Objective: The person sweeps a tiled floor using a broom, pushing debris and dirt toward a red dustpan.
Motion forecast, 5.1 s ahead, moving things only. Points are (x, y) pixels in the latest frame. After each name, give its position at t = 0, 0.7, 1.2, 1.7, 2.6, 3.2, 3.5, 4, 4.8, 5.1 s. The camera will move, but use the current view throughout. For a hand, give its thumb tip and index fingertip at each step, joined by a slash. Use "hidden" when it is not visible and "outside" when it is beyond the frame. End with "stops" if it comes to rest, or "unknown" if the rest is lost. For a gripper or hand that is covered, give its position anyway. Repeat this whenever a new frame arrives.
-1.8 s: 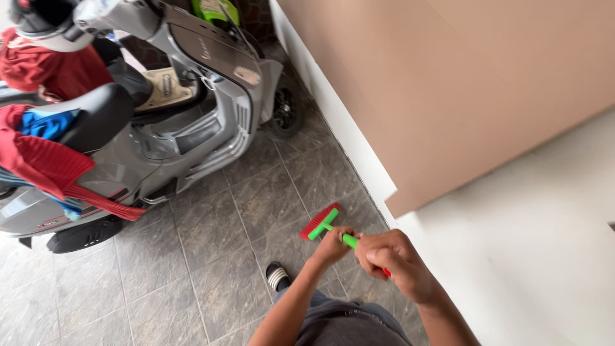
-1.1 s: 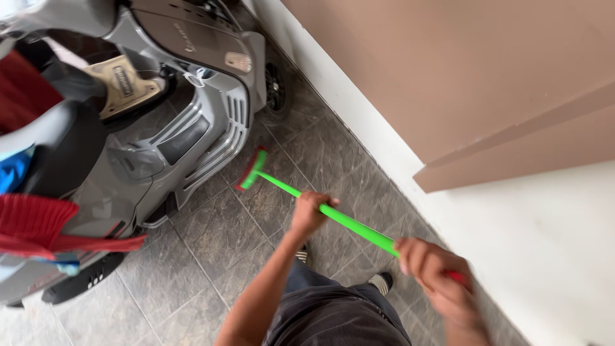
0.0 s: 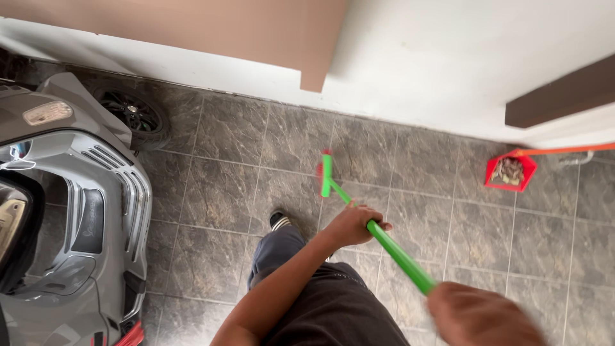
green broom with red bristles: (375, 229) (253, 147) (301, 124) (310, 130) (311, 127) (344, 204) (350, 222) (400, 243) (313, 181) (371, 210)
left hand: (388, 229)/(373, 230) (260, 155)/(260, 153) (319, 149)/(321, 150) (324, 159)/(321, 160) (321, 160)/(320, 162) (338, 229)/(323, 225) (342, 237)/(331, 236) (389, 249)/(379, 246) (303, 178)/(302, 180) (363, 213)/(363, 216)
right hand: (458, 319)/(460, 327) (327, 160)/(325, 179) (341, 148)/(327, 174) (358, 181)/(368, 189) (319, 150)/(304, 170) outside (373, 282)/(354, 298) (390, 336)/outside (383, 226)/(370, 243) (434, 283)/(414, 299)

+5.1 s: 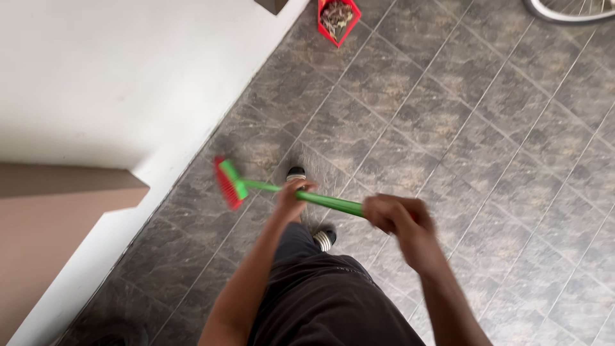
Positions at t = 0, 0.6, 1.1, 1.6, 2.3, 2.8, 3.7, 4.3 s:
green broom with red bristles: (304, 195) (357, 185) (251, 212) (315, 163) (282, 195) (322, 169) (311, 199) (378, 142)
left hand: (311, 188)/(315, 188) (374, 182)/(376, 182) (264, 206)/(260, 212) (338, 158)/(341, 157) (295, 193)/(297, 185) (334, 164)/(337, 160) (315, 189)/(314, 189) (380, 139)/(381, 137)
right hand: (382, 203)/(386, 232) (521, 198)/(571, 215) (312, 168)/(326, 187) (414, 190)/(424, 219) (393, 107)/(394, 141) (441, 134)/(426, 141) (389, 112)/(410, 131) (493, 152)/(515, 174)

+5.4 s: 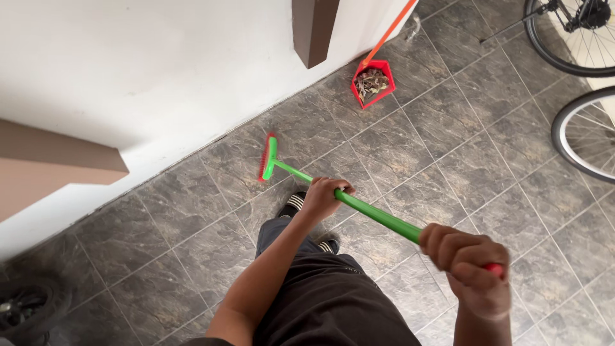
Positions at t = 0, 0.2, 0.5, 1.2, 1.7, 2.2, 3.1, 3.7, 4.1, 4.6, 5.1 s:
green broom with red bristles: (342, 196) (329, 184) (317, 172) (314, 170) (303, 163) (296, 144) (292, 180) (295, 182) (316, 194) (324, 205) (362, 206)
left hand: (350, 192)/(350, 194) (340, 184)/(334, 187) (331, 173)/(328, 177) (324, 178)/(327, 181) (317, 168)/(314, 173) (307, 155)/(305, 156) (308, 187)/(306, 190) (306, 185)/(305, 188) (332, 202)/(331, 204) (330, 213)/(334, 215) (368, 208)/(365, 211)
right hand: (459, 269)/(467, 283) (441, 248)/(444, 271) (397, 240)/(396, 265) (417, 265)/(399, 290) (349, 242)/(339, 266) (329, 221)/(312, 241) (314, 265)/(315, 289) (411, 265)/(385, 282) (368, 286)/(366, 310) (499, 322)/(439, 321) (451, 290)/(446, 314)

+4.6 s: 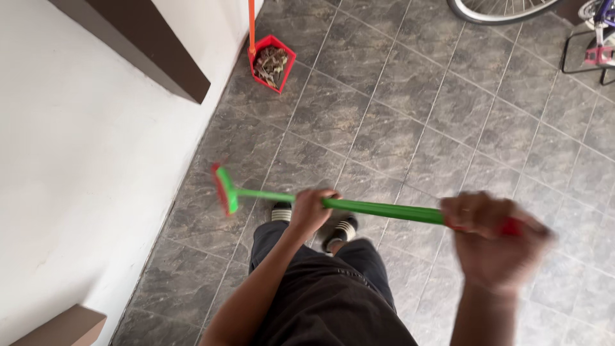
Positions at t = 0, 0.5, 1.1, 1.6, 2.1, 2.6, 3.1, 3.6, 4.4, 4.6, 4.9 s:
green broom with red bristles: (330, 203) (362, 181) (382, 204) (419, 187) (438, 187) (374, 197) (431, 140) (362, 159) (406, 126) (390, 114) (389, 107)
left hand: (338, 202)/(341, 201) (366, 175)/(364, 179) (370, 206)/(369, 198) (409, 171)/(408, 172) (423, 181)/(429, 175) (364, 191)/(364, 191) (417, 139)/(421, 139) (351, 162)/(356, 155) (402, 132)/(409, 129) (384, 118)/(385, 117) (377, 111)/(369, 114)
right hand: (543, 219)/(492, 247) (486, 214)/(493, 236) (536, 126)/(522, 164) (576, 167)/(593, 187) outside (488, 152)/(500, 175) outside (493, 90)/(493, 120) outside (567, 111)/(568, 122) (510, 112)/(530, 123)

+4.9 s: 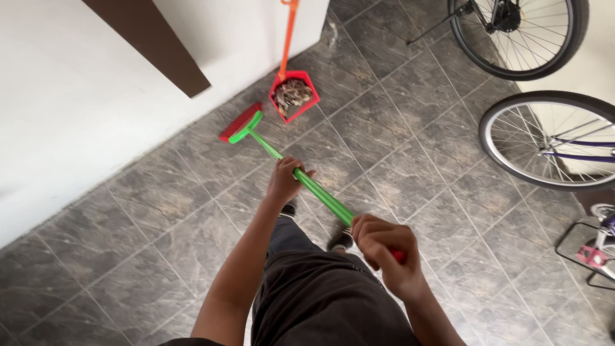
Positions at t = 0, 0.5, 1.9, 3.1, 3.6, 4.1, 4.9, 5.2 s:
green broom with red bristles: (302, 176) (369, 203) (460, 204) (336, 262) (365, 227) (369, 228) (283, 261) (261, 275)
left hand: (308, 174)/(300, 172) (366, 195)/(352, 207) (441, 199)/(442, 195) (318, 240)/(314, 238) (346, 202)/(345, 213) (350, 205)/(344, 209) (301, 226)/(296, 242) (279, 235)/(278, 248)
right hand: (371, 246)/(384, 267) (513, 276)/(522, 287) outside (449, 276)/(462, 265) (464, 231)/(488, 224) (503, 237)/(506, 215) (352, 315)/(366, 291) (343, 345)/(354, 310)

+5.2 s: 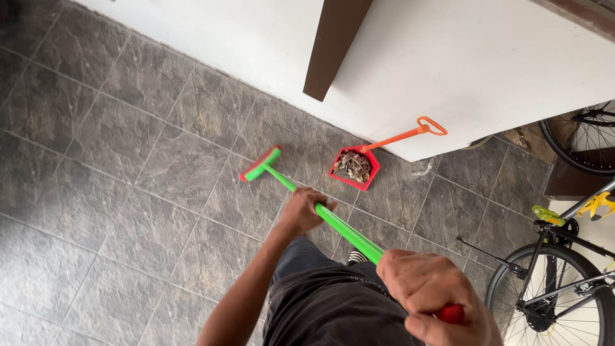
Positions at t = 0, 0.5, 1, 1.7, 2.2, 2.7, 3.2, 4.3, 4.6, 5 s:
green broom with red bristles: (322, 211) (291, 171) (316, 194) (338, 190) (389, 244) (400, 276) (361, 265) (366, 290) (357, 293) (338, 265)
left hand: (333, 205)/(320, 212) (306, 172)/(295, 172) (339, 196)/(321, 206) (348, 189)/(335, 189) (380, 224)/(370, 229) (393, 257)/(377, 262) (360, 246)/(349, 250) (374, 267)/(360, 278) (367, 271)/(349, 278) (346, 247)/(335, 249)
right hand: (413, 326)/(441, 311) (310, 233)/(334, 243) (396, 305)/(417, 296) (391, 256)/(416, 273) outside outside (455, 341)/outside outside outside outside

